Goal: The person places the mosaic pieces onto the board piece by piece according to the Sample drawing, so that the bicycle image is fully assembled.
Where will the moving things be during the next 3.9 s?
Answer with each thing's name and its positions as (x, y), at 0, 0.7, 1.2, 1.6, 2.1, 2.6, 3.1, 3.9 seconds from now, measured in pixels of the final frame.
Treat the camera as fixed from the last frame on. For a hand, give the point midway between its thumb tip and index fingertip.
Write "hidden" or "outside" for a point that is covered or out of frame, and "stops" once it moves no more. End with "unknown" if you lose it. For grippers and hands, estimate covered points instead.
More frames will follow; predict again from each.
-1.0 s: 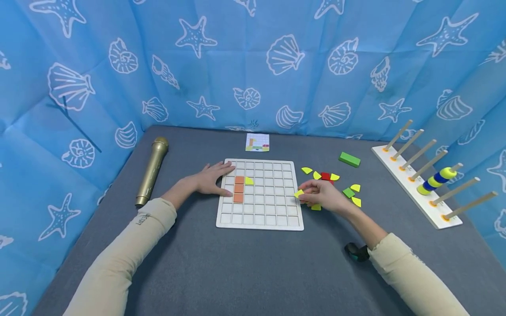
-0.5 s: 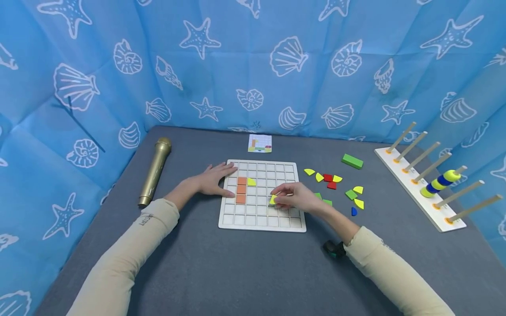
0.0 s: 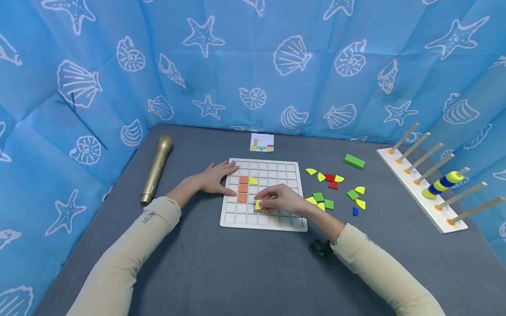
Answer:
yellow quarter-circle mosaic piece: (259, 205) (245, 208) (239, 209) (233, 211) (230, 217) stops
right hand: (263, 202) (248, 206) (243, 209) (237, 213) (235, 214) (238, 210) (257, 205) (325, 185)

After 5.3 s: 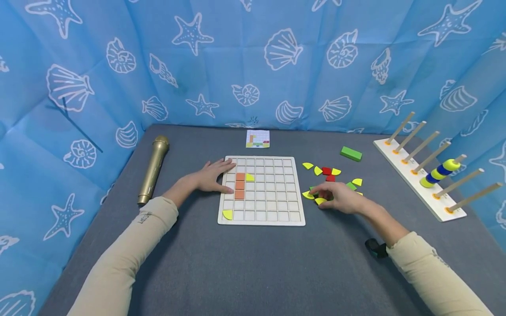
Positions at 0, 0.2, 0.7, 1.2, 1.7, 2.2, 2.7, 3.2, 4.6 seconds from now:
yellow quarter-circle mosaic piece: (320, 201) (317, 199) (288, 193) (256, 198) (234, 201) (227, 204) stops
right hand: (319, 201) (317, 200) (292, 194) (260, 197) (238, 200) (230, 201) (228, 198) (229, 197) (309, 178)

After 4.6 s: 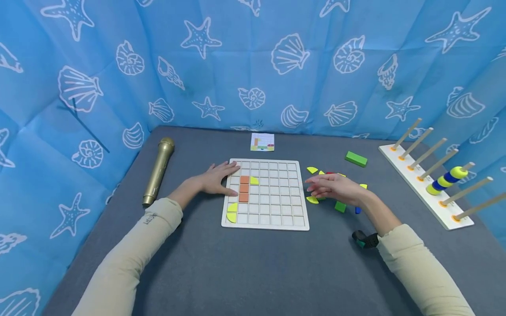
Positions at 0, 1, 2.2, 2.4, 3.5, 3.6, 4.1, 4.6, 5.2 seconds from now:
yellow quarter-circle mosaic piece: (312, 199) (312, 199) (312, 200) (312, 195) (273, 201) (268, 203) (250, 204) (244, 206) (243, 207)
right hand: (314, 182) (323, 186) (315, 200) (315, 199) (277, 199) (272, 200) (253, 201) (247, 202) (247, 201)

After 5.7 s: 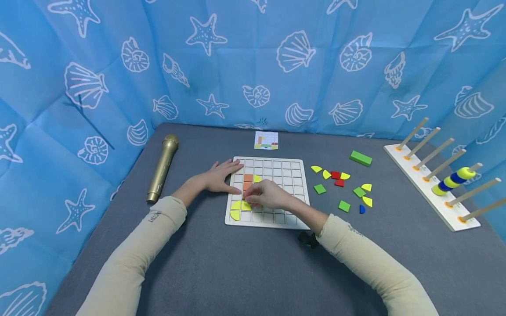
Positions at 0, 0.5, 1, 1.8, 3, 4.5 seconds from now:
yellow quarter-circle mosaic piece: (368, 201) (368, 201) (368, 201) (368, 201) (370, 199) (318, 198)
right hand: (250, 200) (271, 192) (318, 184) (372, 183) (374, 199) (324, 197)

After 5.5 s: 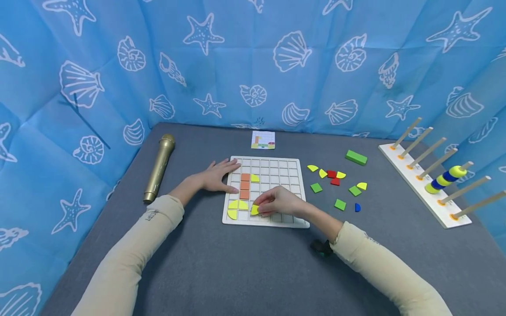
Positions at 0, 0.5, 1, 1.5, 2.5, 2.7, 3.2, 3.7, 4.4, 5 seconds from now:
yellow quarter-circle mosaic piece: (255, 210) (245, 214) stops
green square mosaic piece: (340, 205) (340, 205) (340, 205) (340, 205) (340, 205) (340, 205) (340, 205) (340, 205) (339, 199) (332, 191)
right hand: (261, 208) (251, 212) (251, 212) (249, 211) (303, 189) (322, 185) (341, 183) (342, 197) (340, 198) (337, 189)

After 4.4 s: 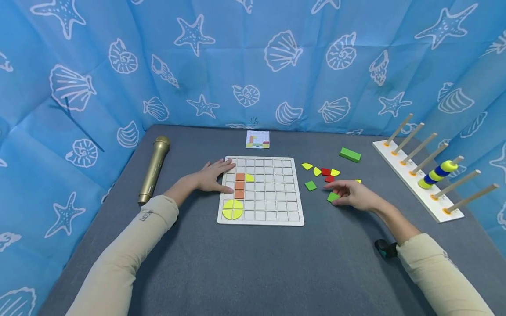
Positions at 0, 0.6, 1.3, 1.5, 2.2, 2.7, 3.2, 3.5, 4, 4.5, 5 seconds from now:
green square mosaic piece: (333, 197) (325, 188) (288, 198) (275, 199) (253, 202) stops
right hand: (334, 196) (331, 187) (293, 196) (280, 197) (258, 200) (256, 202) (256, 199) (259, 197) (284, 182) (305, 169) (315, 164)

